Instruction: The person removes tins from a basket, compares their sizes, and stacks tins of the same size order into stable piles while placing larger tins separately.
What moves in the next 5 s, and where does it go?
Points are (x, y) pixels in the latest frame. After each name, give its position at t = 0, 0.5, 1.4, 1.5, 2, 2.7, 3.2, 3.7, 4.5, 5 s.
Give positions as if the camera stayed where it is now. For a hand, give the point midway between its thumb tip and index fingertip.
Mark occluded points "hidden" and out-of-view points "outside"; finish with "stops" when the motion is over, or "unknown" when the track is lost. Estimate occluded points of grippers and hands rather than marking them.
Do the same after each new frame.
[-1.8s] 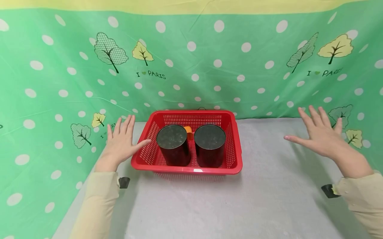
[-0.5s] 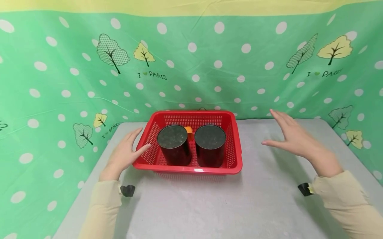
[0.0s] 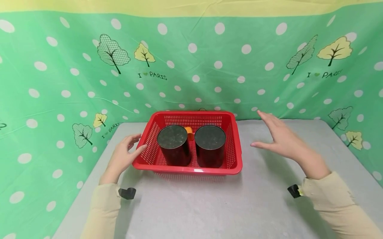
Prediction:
large black cylindrical tin: (210, 146) (210, 146) (210, 146) (210, 146) (210, 146) (210, 146) (211, 146) (210, 147) (212, 142) (215, 137)
right hand: (254, 128) (242, 129) (224, 130) (223, 131) (219, 133) (214, 136) (213, 138) (212, 138) (215, 132) (221, 125)

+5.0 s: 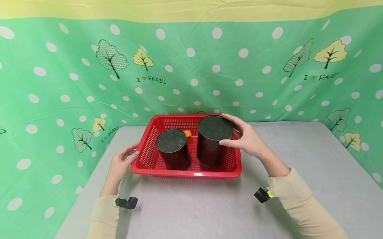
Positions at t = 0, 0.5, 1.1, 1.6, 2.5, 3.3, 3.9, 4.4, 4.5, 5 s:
large black cylindrical tin: (214, 140) (223, 133) (243, 123) (263, 124) (290, 124) (302, 128) (303, 131) stops
right hand: (219, 128) (231, 120) (255, 110) (276, 112) (305, 113) (316, 118) (318, 122) (318, 124) stops

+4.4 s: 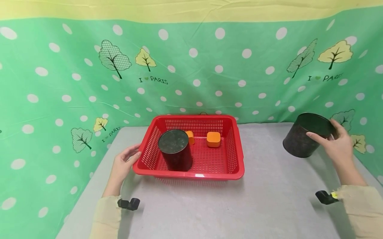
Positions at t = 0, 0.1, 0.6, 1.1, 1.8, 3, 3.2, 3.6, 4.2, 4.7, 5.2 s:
right hand: (322, 126) (322, 126) (325, 127) (336, 127) (327, 127) (272, 138) (264, 139) (249, 140) (229, 142) (213, 146) (192, 146)

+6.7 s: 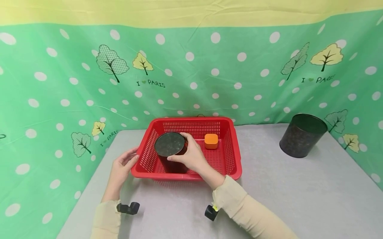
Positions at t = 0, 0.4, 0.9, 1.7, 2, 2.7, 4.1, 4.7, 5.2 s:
large black cylindrical tin: (172, 153) (170, 152) (180, 149) (203, 134) (219, 126) (256, 122) (296, 142) (307, 149) (314, 154)
right hand: (171, 146) (171, 144) (181, 140) (209, 125) (228, 116) (270, 114) (315, 135) (324, 143) (332, 148)

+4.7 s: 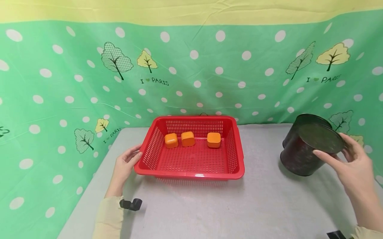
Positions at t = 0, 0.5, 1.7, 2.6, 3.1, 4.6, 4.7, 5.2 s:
large black cylindrical tin: (311, 149) (318, 154) (325, 160) stops
right hand: (329, 143) (337, 148) (347, 154) (358, 152) (361, 145) (286, 136) (282, 135) (260, 131)

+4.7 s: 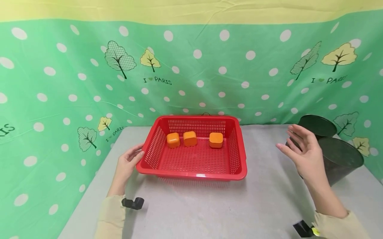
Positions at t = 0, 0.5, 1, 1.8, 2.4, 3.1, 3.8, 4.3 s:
right hand: (286, 137) (263, 132) (250, 126) (228, 104) (220, 102) (205, 126) (208, 136) (207, 143)

